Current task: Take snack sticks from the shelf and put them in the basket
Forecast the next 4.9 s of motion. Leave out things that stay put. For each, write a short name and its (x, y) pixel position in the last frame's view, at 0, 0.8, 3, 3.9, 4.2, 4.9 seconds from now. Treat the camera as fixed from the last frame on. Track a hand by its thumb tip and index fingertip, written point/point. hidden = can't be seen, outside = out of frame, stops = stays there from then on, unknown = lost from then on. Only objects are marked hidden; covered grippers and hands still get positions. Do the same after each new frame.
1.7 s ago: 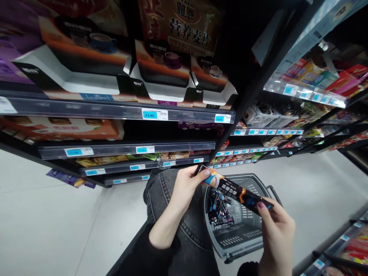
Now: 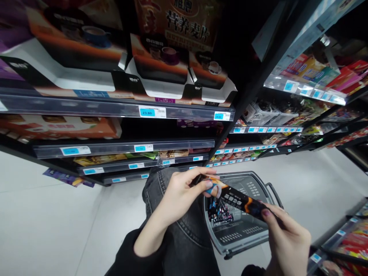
purple snack stick packet: hidden hidden hidden (186, 143) (202, 166) (231, 191)
left hand: (212, 182)/(217, 174) (209, 180)/(209, 178) outside (171, 156)/(178, 137) (200, 166)/(214, 152) (198, 204)/(203, 190)
right hand: (261, 213)/(260, 205) (268, 213)/(269, 209) unknown

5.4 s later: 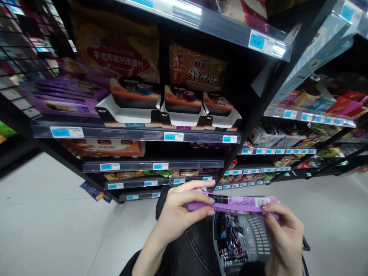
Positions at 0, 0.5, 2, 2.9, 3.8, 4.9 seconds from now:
purple snack stick packet: (233, 205) (234, 203) (245, 239) (232, 215) (242, 222) (245, 232)
left hand: (212, 209)/(213, 206) (212, 200)/(200, 190) outside/(228, 257) (242, 216)/(236, 224) (246, 230)/(234, 237) outside/(247, 245)
right hand: (262, 212)/(263, 210) (264, 206)/(270, 204) (259, 188)/(259, 182) (239, 198)/(238, 189) (255, 190)/(251, 184) (265, 194)/(265, 191)

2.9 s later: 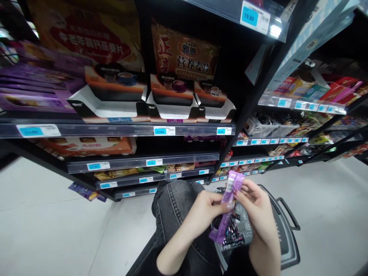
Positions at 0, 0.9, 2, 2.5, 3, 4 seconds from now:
purple snack stick packet: (227, 208) (237, 213) (240, 222) (243, 226) (243, 202) (238, 201)
left hand: (236, 208)/(231, 216) (241, 221)/(229, 228) outside/(242, 235) (231, 269)/(246, 242) (210, 180)/(218, 186) (218, 192)/(216, 199)
right hand: (233, 190)/(232, 181) (249, 181)/(245, 176) (260, 184)/(259, 181) (262, 191)/(260, 189) (282, 231)/(269, 212) (269, 203)/(270, 220)

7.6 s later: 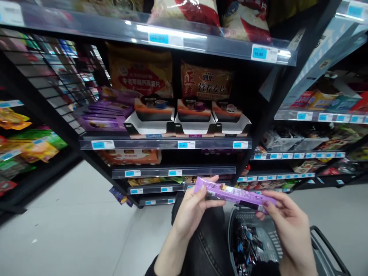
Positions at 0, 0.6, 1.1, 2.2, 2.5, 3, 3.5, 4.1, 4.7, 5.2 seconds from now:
purple snack stick packet: (237, 196) (237, 200) (238, 207) (234, 206) (235, 207) (228, 218) (231, 217) (229, 210) (221, 218) (211, 212)
left hand: (208, 184)/(217, 178) (215, 192)/(214, 178) (216, 206)/(222, 199) (217, 205)/(222, 200) (213, 209)/(223, 202) (233, 216)/(237, 215) (238, 216)/(241, 212) (239, 210)/(236, 207) (218, 194)/(220, 195) (208, 187)/(209, 190)
right hand: (263, 203)/(263, 192) (272, 211)/(273, 203) (275, 216)/(275, 209) (262, 217)/(258, 219) (271, 215)/(265, 224) (245, 207)/(257, 218) (250, 193)/(257, 188) (238, 192)/(240, 182) (221, 203)/(216, 198) (219, 224)/(212, 210)

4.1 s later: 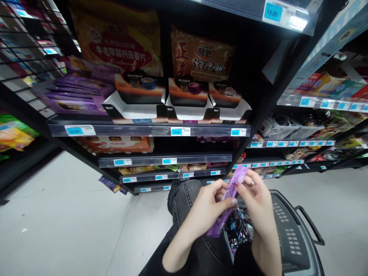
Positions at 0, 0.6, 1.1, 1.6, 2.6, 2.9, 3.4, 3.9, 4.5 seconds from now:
purple snack stick packet: (228, 200) (219, 209) (208, 202) (208, 199) (191, 190) (190, 190) (192, 188) (200, 185) (213, 182)
left hand: (237, 200)/(234, 196) (216, 185)/(218, 185) (204, 177)/(206, 180) (199, 172)/(200, 174) (174, 164)/(174, 165) (175, 164)/(175, 165) (189, 165)/(190, 164) (191, 163)/(195, 162) (218, 177)/(216, 177)
right hand: (237, 182)/(239, 171) (219, 193)/(213, 188) (215, 212)/(209, 199) (220, 219)/(210, 202) (208, 212)/(206, 202) (212, 209)/(205, 200) (211, 207)/(208, 204) (213, 198)/(210, 198) (219, 200)/(218, 204)

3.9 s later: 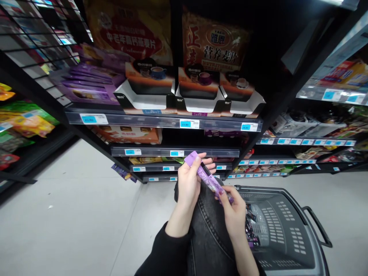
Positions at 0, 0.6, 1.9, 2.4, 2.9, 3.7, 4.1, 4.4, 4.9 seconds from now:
purple snack stick packet: (208, 178) (222, 176) (242, 164) (260, 172) (265, 173) (264, 174) (266, 175) (268, 177) (270, 181)
left hand: (200, 156)/(204, 154) (228, 171)/(225, 171) (238, 182)/(238, 178) (249, 192)/(252, 184) (251, 204)/(258, 185) (250, 203)/(256, 192) (252, 204)/(257, 195) (255, 207)/(260, 198) (257, 209)/(262, 199)
right hand: (221, 192)/(218, 191) (227, 194)/(226, 198) (234, 195)/(239, 185) (245, 192)/(247, 192) (265, 177)/(261, 176) (271, 166)/(271, 168) (277, 160)/(276, 164) (284, 158)/(281, 162) (295, 154)/(289, 159)

